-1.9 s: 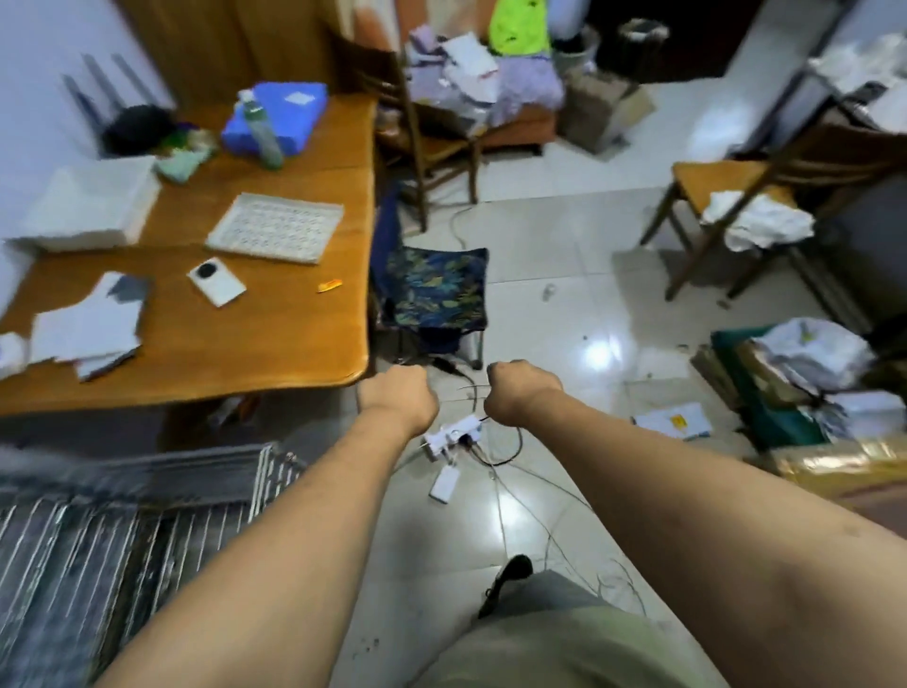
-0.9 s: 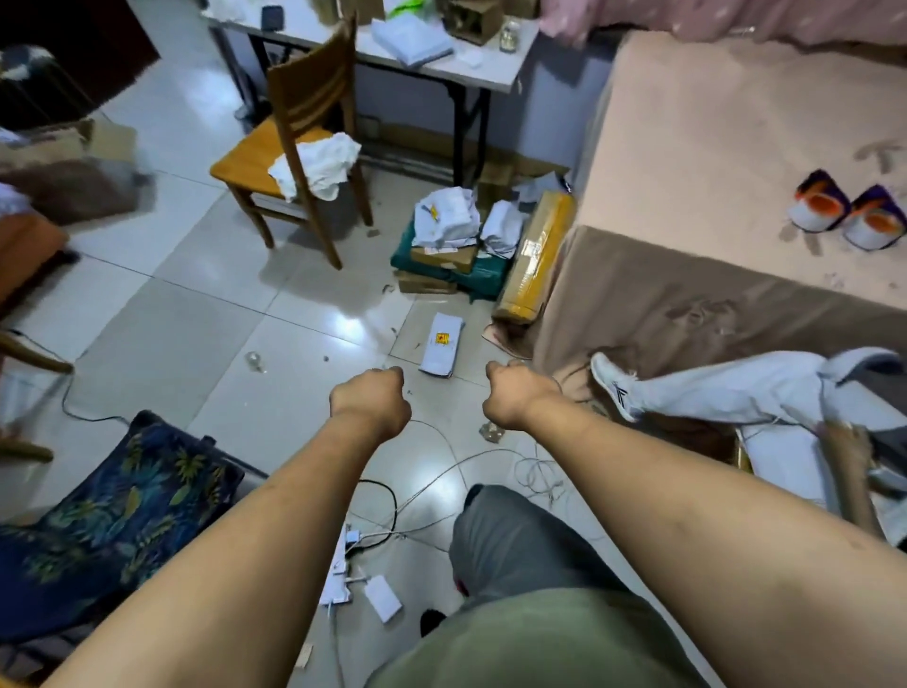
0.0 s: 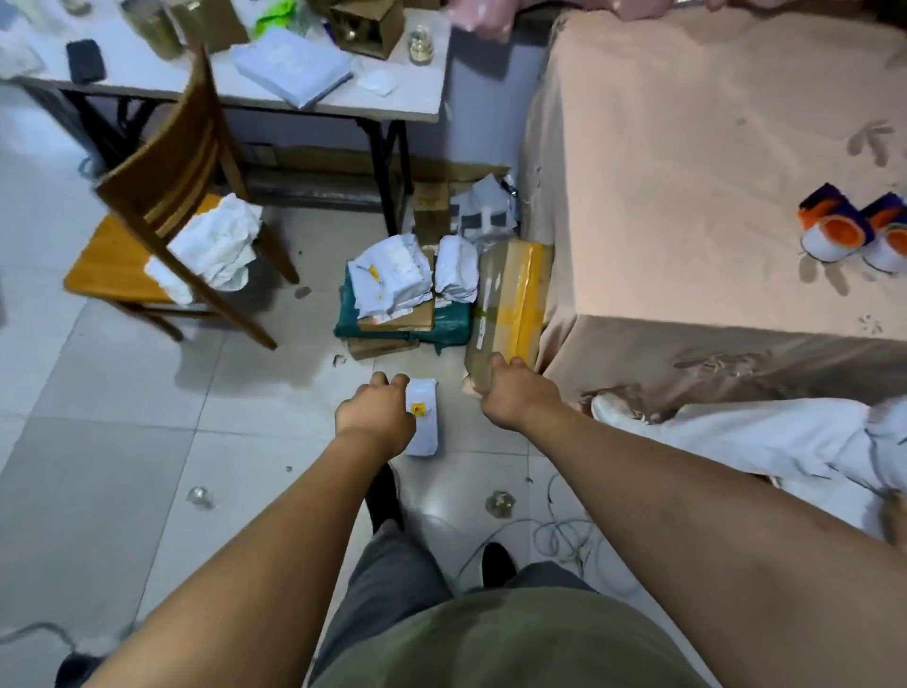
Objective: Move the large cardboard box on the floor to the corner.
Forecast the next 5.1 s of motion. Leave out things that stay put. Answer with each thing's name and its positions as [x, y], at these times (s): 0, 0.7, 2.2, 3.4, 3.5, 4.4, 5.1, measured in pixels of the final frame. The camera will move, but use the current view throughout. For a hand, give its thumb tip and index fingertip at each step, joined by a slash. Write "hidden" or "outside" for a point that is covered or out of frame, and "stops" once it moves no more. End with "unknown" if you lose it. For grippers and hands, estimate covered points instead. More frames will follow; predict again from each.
large cardboard box with yellow tape: [507, 309] [507, 309] [512, 329] [385, 338] [381, 338] [442, 411] [579, 676]
left hand: [402, 410]/[400, 377] [442, 298]/[441, 270] [443, 332]/[453, 303] [319, 305]/[298, 278] [318, 304]/[298, 275] [376, 374]/[391, 313] [587, 617]/[649, 558]
right hand: [488, 393]/[493, 361] [487, 299]/[533, 267] [492, 297]/[543, 274] [414, 317]/[452, 288] [404, 324]/[445, 294] [449, 437]/[539, 419] outside

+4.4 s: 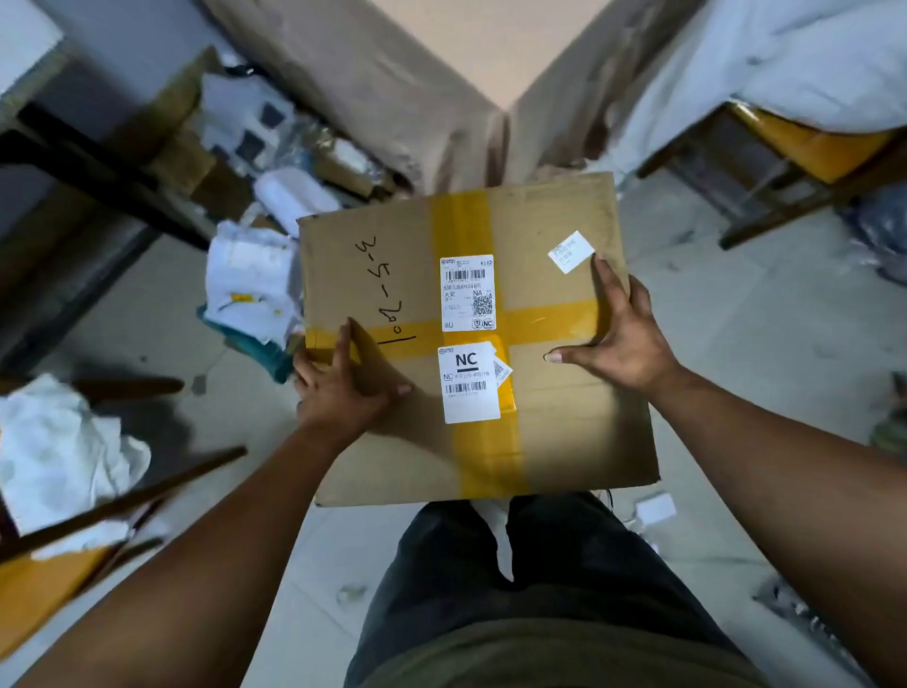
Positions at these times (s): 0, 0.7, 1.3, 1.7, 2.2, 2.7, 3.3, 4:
large cardboard box with yellow tape: [475, 340] outside outside outside outside outside outside outside
left hand: [410, 388]/[343, 320] [831, 358]/[817, 259] outside outside outside outside outside outside
right hand: [547, 360]/[602, 252] outside outside outside outside outside outside outside

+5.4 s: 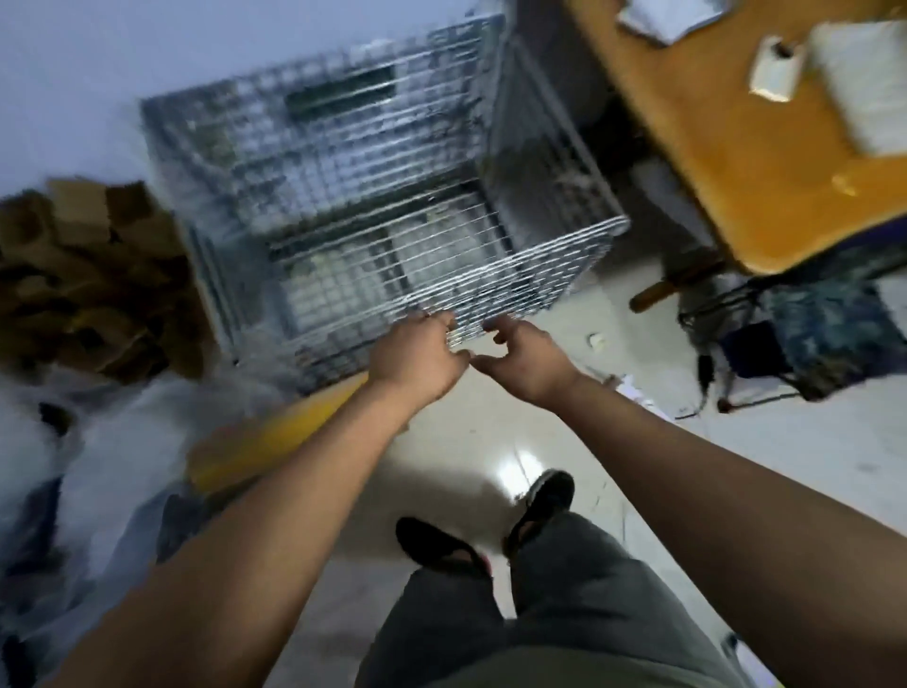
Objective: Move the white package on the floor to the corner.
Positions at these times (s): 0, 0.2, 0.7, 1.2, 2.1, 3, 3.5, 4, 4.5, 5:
left hand: [475, 351]/[456, 326] [649, 325]/[635, 289] outside outside outside outside outside outside outside outside
right hand: [472, 359]/[486, 327] [635, 335]/[653, 304] outside outside outside outside outside outside outside outside

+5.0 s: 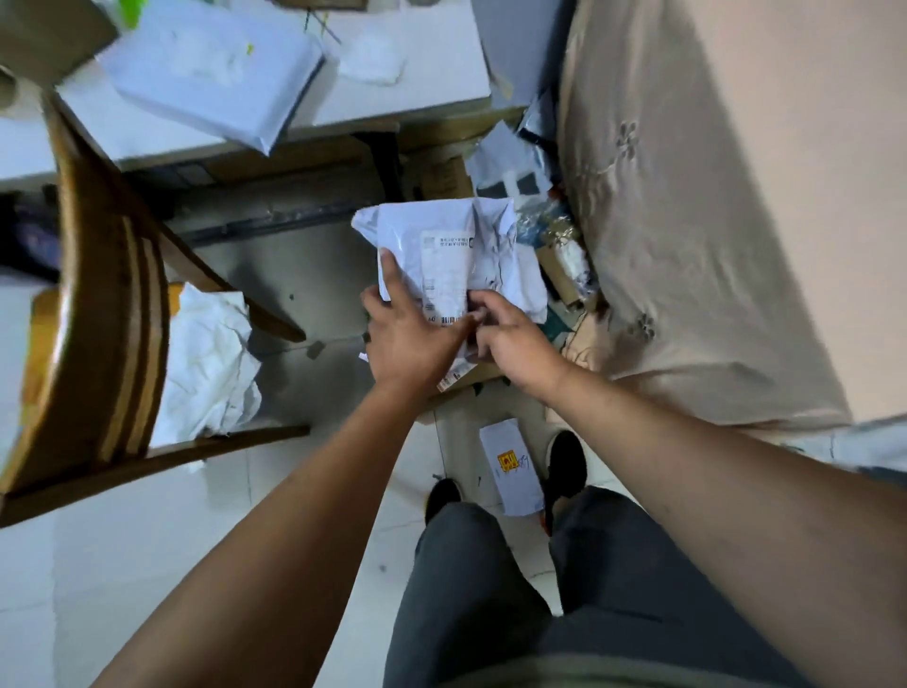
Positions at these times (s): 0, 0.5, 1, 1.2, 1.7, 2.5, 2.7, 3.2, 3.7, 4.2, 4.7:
crumpled white package with shipping label: [446, 262] [609, 352] outside outside outside outside outside outside outside outside outside
left hand: [481, 310]/[387, 249] [562, 408]/[609, 254] outside outside outside outside outside outside outside outside outside
right hand: [481, 349]/[457, 304] [648, 420]/[728, 353] outside outside outside outside outside outside outside outside outside

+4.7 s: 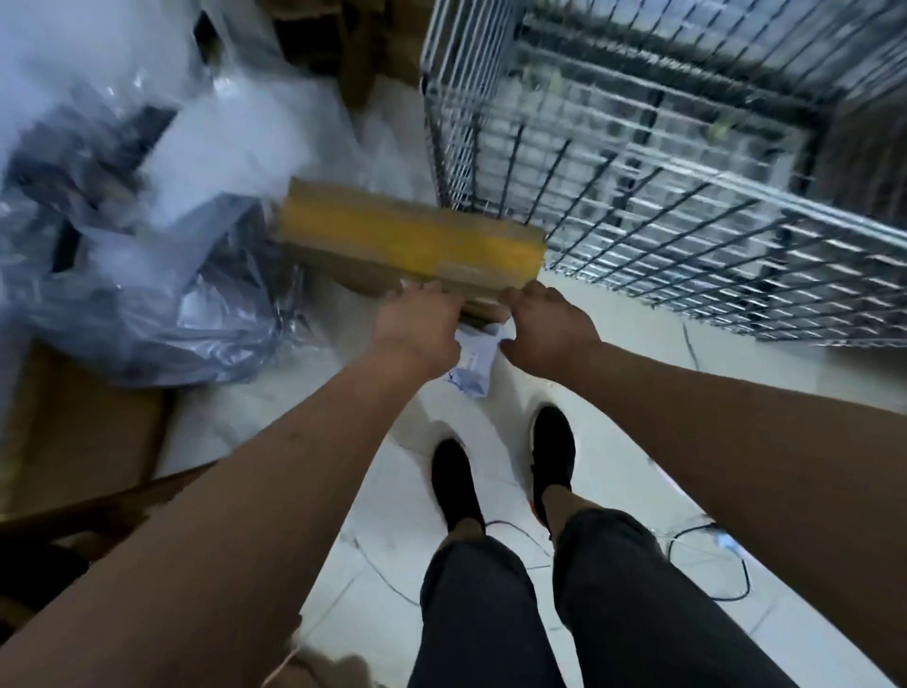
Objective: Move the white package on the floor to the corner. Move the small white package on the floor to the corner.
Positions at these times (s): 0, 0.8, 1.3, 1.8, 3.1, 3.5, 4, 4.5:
left hand: [450, 339]/[454, 300] outside outside outside outside outside outside outside
right hand: [506, 343]/[507, 301] outside outside outside outside outside outside outside

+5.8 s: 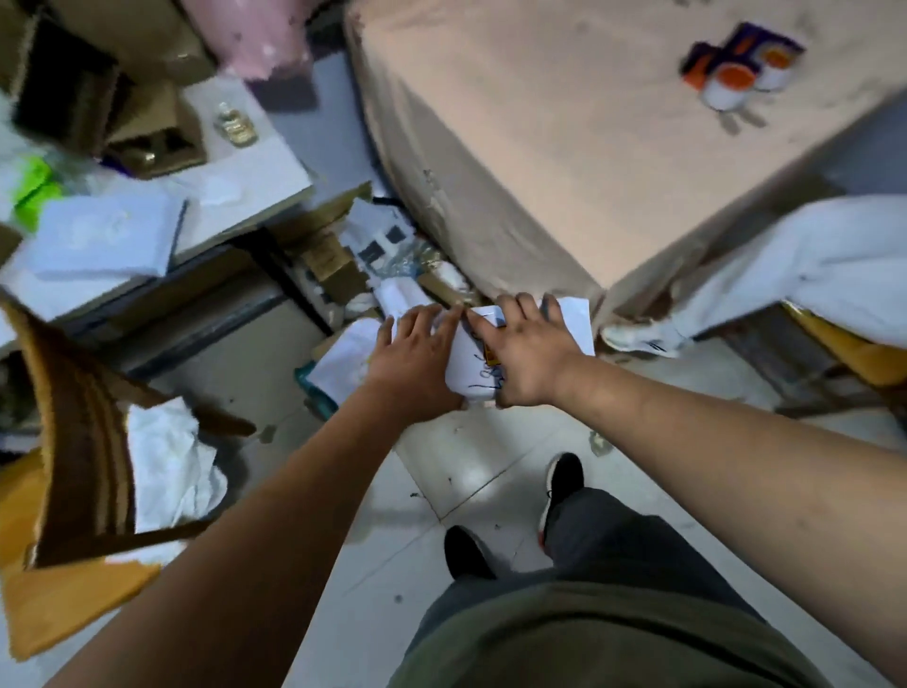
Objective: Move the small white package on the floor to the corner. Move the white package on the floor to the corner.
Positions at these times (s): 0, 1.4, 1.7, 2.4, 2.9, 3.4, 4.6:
small flat white package with yellow sticker: [489, 348] outside outside outside outside outside outside
left hand: [472, 400]/[457, 298] outside outside outside outside [895, 570]/outside outside
right hand: [497, 399]/[469, 304] outside outside outside outside [887, 583]/outside outside

